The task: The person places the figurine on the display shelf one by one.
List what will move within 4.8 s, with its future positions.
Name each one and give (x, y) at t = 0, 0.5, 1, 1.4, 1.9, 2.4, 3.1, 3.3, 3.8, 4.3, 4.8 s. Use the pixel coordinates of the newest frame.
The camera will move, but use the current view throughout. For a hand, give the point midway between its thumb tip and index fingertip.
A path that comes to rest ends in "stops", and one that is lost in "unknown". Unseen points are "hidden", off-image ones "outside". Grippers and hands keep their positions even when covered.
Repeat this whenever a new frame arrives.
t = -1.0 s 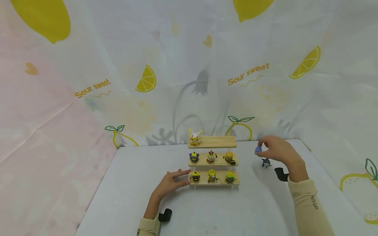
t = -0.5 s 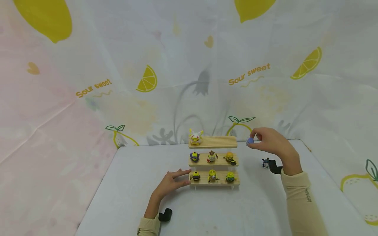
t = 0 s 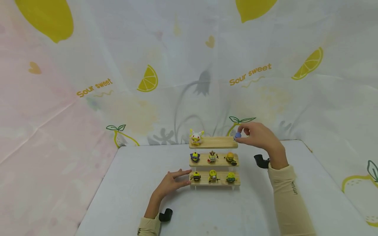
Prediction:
small light blue figurine: (237, 136) (223, 135) (214, 138) (212, 139) stops
right hand: (235, 138) (220, 138) (211, 140) (208, 141) (209, 141) (227, 140) (254, 152) (258, 156) (266, 159) stops

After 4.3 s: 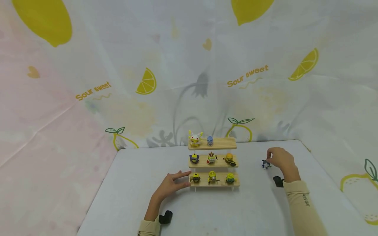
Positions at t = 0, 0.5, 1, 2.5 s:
dark blue and white figurine: (266, 164) (265, 163) (263, 148) (230, 139)
right hand: (266, 161) (266, 160) (263, 146) (229, 135)

